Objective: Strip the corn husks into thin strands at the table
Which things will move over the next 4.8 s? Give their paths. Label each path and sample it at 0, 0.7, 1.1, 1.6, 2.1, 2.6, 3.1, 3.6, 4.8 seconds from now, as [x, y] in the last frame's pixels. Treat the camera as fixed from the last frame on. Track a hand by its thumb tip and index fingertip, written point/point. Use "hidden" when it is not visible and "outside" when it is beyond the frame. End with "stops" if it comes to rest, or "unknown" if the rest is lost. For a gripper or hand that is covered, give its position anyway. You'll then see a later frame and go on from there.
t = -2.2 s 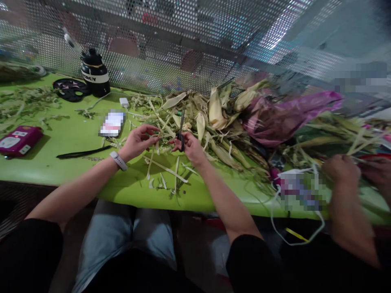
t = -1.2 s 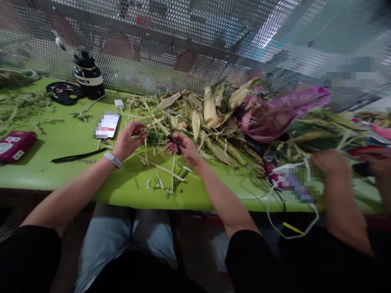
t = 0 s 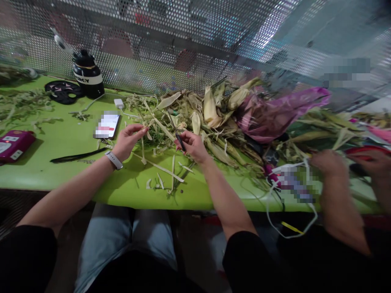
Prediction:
black scissors: [180, 140] [175, 144] [175, 145] [175, 145] [175, 146] [180, 140] [169, 152] [176, 156] [174, 154]
small knotted husk piece: [147, 129] [153, 133] [152, 131] [152, 131] [151, 133] [150, 133] [141, 120] [145, 127] [152, 134]
left hand: [147, 131]/[146, 130] [151, 134]/[150, 131] [149, 133]/[149, 129] [149, 132]/[150, 130] [149, 134]/[147, 135] [146, 130]/[143, 129] [138, 122]/[134, 122] [141, 126]/[141, 126] [150, 133]/[149, 134]
right hand: [173, 143]/[179, 142] [169, 150]/[175, 146] [169, 151]/[175, 148] [169, 151]/[175, 148] [171, 153]/[176, 150] [173, 143]/[180, 142] [163, 153]/[166, 158] [173, 162]/[177, 159] [171, 161]/[175, 158]

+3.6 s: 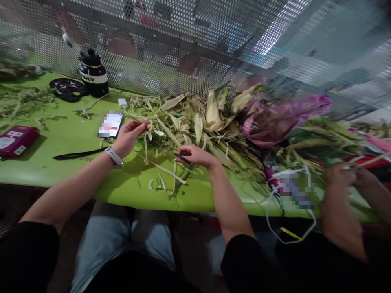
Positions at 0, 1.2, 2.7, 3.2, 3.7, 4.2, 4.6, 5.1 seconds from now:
black scissors: [179, 157] [177, 155] [177, 146] [178, 148] [178, 147] [176, 146] [176, 147] [176, 143]
small knotted husk piece: [149, 127] [156, 134] [152, 131] [154, 131] [153, 131] [154, 130] [153, 132] [155, 134]
left hand: [146, 126]/[145, 126] [154, 134]/[153, 135] [151, 130]/[144, 131] [152, 132]/[145, 133] [153, 133]/[146, 133] [153, 132]/[146, 133] [154, 133]/[148, 133] [155, 136]/[150, 136]
right hand: [176, 163]/[180, 160] [174, 162]/[178, 159] [170, 148]/[175, 151] [169, 150]/[175, 151] [169, 150]/[175, 151] [168, 150]/[175, 151] [168, 149]/[174, 151] [170, 146]/[174, 151]

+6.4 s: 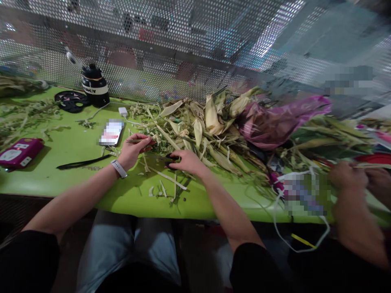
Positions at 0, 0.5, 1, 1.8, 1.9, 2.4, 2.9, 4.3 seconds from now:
black scissors: [170, 160] [170, 163] [163, 166] stops
small knotted husk piece: [153, 141] [156, 144] [158, 146] [165, 154] [165, 155] [163, 151] [164, 151] [160, 148]
left hand: [151, 140]/[146, 139] [154, 142]/[150, 142] [156, 143]/[152, 143] [164, 156]/[163, 158] [164, 159]/[164, 159] [165, 149]/[158, 154] [165, 155]/[160, 154] [160, 146]/[160, 148]
right hand: [170, 165]/[169, 158] [168, 169]/[167, 164] [164, 159]/[165, 154] [167, 157]/[167, 162] [167, 158]/[167, 163] [164, 155]/[163, 160] [167, 153]/[164, 156] [161, 156]/[163, 158]

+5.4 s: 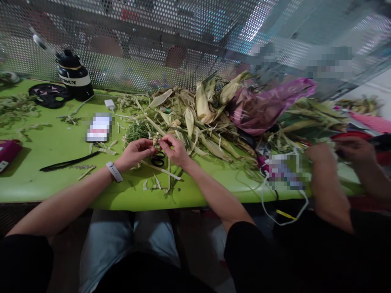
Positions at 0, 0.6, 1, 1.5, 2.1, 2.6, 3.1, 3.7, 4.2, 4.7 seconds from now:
small knotted husk piece: [156, 144] [152, 147] [148, 146] [149, 145] [149, 145] hidden hidden hidden hidden hidden
long pale corn husk leaf: [157, 128] [157, 128] [157, 128] [157, 128] [167, 116] [150, 119] [152, 126] [148, 130] [150, 139] [150, 145]
left hand: [156, 150]/[155, 145] [153, 145]/[154, 149] [149, 142]/[148, 146] [150, 144]/[150, 148] [151, 142]/[150, 147] [154, 146]/[150, 136] [148, 141]/[146, 143] [148, 138]/[145, 143] [152, 146]/[149, 146] [150, 144]/[147, 145]
right hand: [159, 142]/[161, 145] [184, 119]/[186, 128] [148, 150]/[150, 154] [157, 114]/[158, 116] [169, 122]/[168, 124] [153, 130]/[153, 133] unknown

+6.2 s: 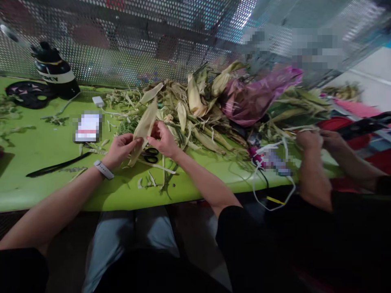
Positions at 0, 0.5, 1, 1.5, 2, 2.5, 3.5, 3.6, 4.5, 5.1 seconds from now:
long pale corn husk leaf: [144, 129] [141, 130] [154, 132] [155, 135] [140, 126] [138, 129] [140, 133] stops
left hand: [143, 142]/[141, 144] [136, 135]/[132, 143] [146, 147]/[141, 149] [145, 146]/[142, 147] [135, 134]/[135, 140] [139, 137]/[137, 141] [141, 140]/[140, 142] [141, 141]/[141, 141] [141, 142]/[139, 143] [143, 144]/[142, 144]
right hand: [145, 139]/[149, 129] [143, 139]/[147, 136] [147, 140]/[145, 141] [146, 143]/[144, 142] [142, 144]/[146, 137] [144, 142]/[147, 139] stops

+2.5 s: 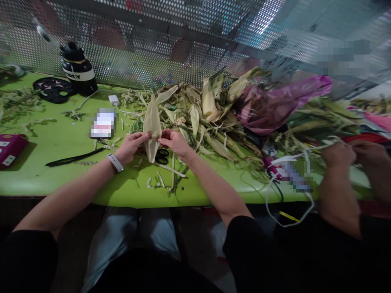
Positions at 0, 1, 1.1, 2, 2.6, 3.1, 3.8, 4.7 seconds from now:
long pale corn husk leaf: [152, 129] [153, 132] [153, 133] [153, 133] [154, 135] [154, 139] stops
left hand: [152, 136]/[149, 140] [154, 139]/[152, 141] [154, 140]/[153, 140] [154, 141]/[151, 142] [156, 143]/[154, 143] [156, 146]/[154, 145] [153, 146]/[152, 147] [152, 146]/[149, 150]
right hand: [157, 142]/[159, 138] [156, 143]/[159, 140] [156, 143]/[159, 140] [156, 142]/[159, 140] [154, 142]/[159, 141] [156, 145]/[157, 146] [156, 147]/[160, 149] [158, 145]/[158, 145]

